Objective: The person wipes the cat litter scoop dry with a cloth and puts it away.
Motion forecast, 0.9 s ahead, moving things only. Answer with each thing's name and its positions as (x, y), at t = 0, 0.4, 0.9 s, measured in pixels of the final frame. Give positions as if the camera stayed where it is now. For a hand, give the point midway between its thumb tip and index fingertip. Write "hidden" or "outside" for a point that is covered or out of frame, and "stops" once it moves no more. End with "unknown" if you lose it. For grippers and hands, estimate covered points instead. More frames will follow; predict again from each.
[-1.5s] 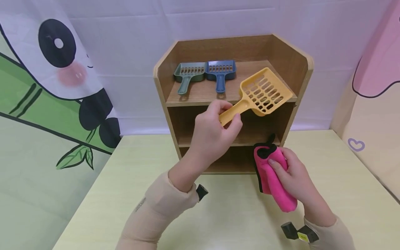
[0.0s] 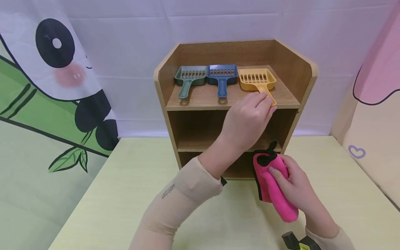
left hand: (268, 104) (263, 97) unknown

